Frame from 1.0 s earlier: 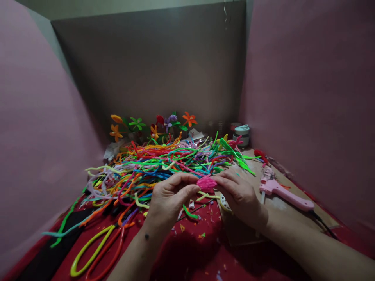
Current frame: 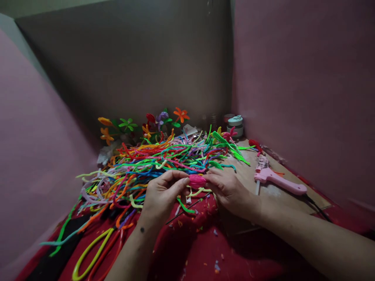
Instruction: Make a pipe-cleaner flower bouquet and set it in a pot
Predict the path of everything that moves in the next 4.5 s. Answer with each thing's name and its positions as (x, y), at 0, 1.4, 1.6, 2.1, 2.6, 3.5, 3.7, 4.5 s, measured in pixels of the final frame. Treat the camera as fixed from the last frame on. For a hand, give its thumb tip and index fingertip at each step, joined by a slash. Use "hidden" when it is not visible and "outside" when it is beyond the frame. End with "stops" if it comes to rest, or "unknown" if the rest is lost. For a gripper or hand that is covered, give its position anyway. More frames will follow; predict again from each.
left hand: (191, 179)/(189, 179) (196, 186)/(192, 182) (195, 185)/(192, 183) (192, 188)/(193, 179) (188, 193)/(190, 184) (189, 192)/(192, 183) (190, 192)/(193, 182) (192, 191)/(183, 173)
right hand: (206, 183)/(201, 186) (202, 186)/(200, 193) (202, 185)/(201, 193) (210, 182)/(201, 180) (215, 185)/(206, 173) (214, 183)/(206, 179) (214, 184)/(207, 181) (216, 184)/(207, 184)

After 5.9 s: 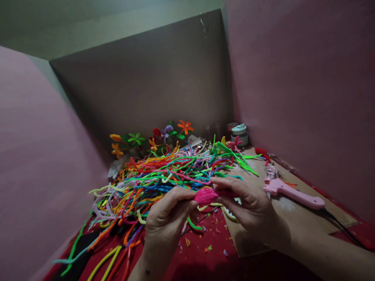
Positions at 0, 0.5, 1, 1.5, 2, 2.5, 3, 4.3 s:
pink pipe-cleaner flower bud: (206, 196) (205, 195) (204, 196) (203, 198) (206, 198) (204, 194) (206, 188) (212, 194)
left hand: (196, 204)/(200, 200) (197, 204)/(200, 200) (197, 198)/(197, 199) (197, 197)/(195, 198) (200, 197)/(198, 200) (184, 186)/(186, 185) (155, 180)/(162, 191) (204, 202)/(205, 189)
right hand: (220, 197)/(211, 185) (218, 196)/(210, 191) (215, 198)/(209, 199) (215, 197)/(210, 199) (212, 198)/(210, 204) (210, 198)/(212, 208) (209, 199)/(212, 206) (219, 206)/(218, 210)

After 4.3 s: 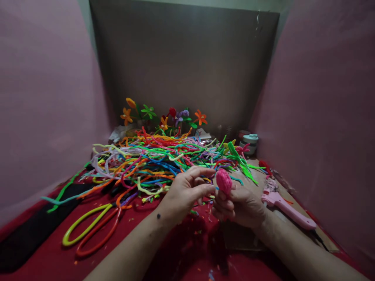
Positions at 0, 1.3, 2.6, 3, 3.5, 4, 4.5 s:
pink pipe-cleaner flower bud: (224, 182) (221, 171) (214, 180) (215, 181) (215, 181) (215, 185) (221, 173)
left hand: (215, 186)/(217, 176) (212, 186)/(206, 198) (219, 185)/(215, 190) (217, 187)/(217, 190) (218, 184)/(210, 173) (218, 185)/(216, 183) (203, 170)/(198, 172)
right hand: (229, 193)/(225, 198) (223, 182)/(217, 186) (215, 189)/(205, 188) (215, 192)/(206, 189) (217, 190)/(208, 183) (217, 193)/(208, 190) (221, 183)/(213, 183)

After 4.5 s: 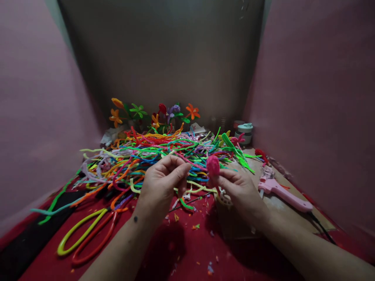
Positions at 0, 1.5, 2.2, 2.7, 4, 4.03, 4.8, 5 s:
pink pipe-cleaner flower bud: (213, 166) (221, 158) (221, 158) (219, 158) (221, 158) (221, 158) (208, 171) (208, 175)
thin dark wire stem: (183, 206) hidden (198, 180) (200, 196) (207, 194) (208, 194) (201, 190) (201, 188)
left hand: (193, 166)/(188, 168) (192, 199)/(192, 206) (206, 180)/(205, 179) (204, 177)/(205, 176) (214, 185)/(213, 191) (214, 184)/(211, 191) (212, 179)/(208, 183) (210, 181)/(207, 184)
right hand: (213, 177)/(206, 178) (219, 166)/(218, 167) (219, 165)/(218, 166) (218, 167)/(216, 169) (217, 171)/(215, 168) (217, 171)/(214, 168) (212, 184)/(200, 180) (215, 185)/(202, 179)

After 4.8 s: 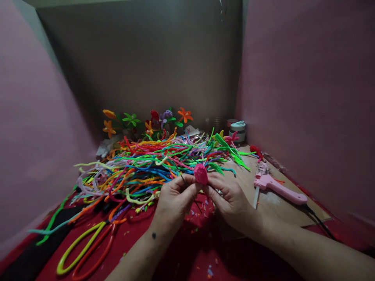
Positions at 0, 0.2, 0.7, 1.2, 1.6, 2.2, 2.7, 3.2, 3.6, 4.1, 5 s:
pink pipe-cleaner flower bud: (200, 174) (201, 178) (201, 190) (198, 191) (200, 174) (211, 156) (208, 159) (213, 155) (215, 156) (215, 157) (212, 161)
thin dark wire stem: (192, 195) (192, 194) (187, 190) (185, 189) (190, 197) (193, 200) (195, 202) (202, 190) (202, 191) (202, 191) (200, 194)
left hand: (204, 183)/(201, 186) (203, 185)/(200, 187) (205, 188)/(203, 192) (203, 191)/(198, 198) (204, 187)/(198, 190) (202, 184)/(201, 187) (204, 183)/(202, 193) (207, 188)/(205, 192) (207, 189)/(206, 199) (207, 188)/(204, 190) (202, 192)/(203, 170)
right hand: (205, 188)/(193, 184) (207, 188)/(194, 183) (209, 191)/(196, 179) (209, 198)/(193, 182) (203, 185)/(193, 186) (212, 169)/(210, 171) (210, 173)/(212, 176) (212, 168)/(210, 173) (212, 169)/(206, 170) (211, 169)/(207, 169) (209, 174)/(203, 172)

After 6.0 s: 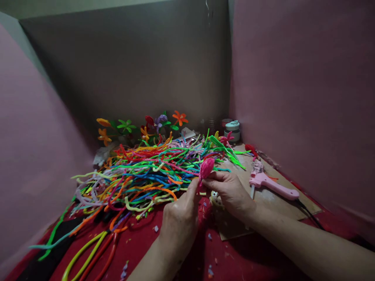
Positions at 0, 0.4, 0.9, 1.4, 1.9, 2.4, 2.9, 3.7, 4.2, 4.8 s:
pink pipe-cleaner flower bud: (206, 168) (206, 168) (206, 169) (206, 169) (205, 167) (204, 168) (205, 169) (199, 172) (194, 169) (210, 175)
thin dark wire stem: (196, 200) (197, 200) (197, 203) (197, 203) (198, 202) (198, 203) (206, 207) (199, 207) stops
left hand: (194, 198)/(199, 178) (198, 197)/(200, 181) (200, 200)/(197, 203) (204, 200)/(198, 206) (203, 197)/(197, 205) (203, 195)/(199, 206) (203, 193)/(199, 187) (202, 186)/(202, 186) (203, 184)/(204, 181) (208, 189)/(212, 190)
right hand: (203, 181)/(200, 182) (202, 183)/(199, 181) (201, 185)/(201, 184) (200, 184)/(201, 182) (204, 176)/(202, 184) (201, 181)/(201, 186) (201, 182)/(199, 186) (202, 186)/(203, 193) (208, 177)/(206, 176) (208, 180)/(211, 177)

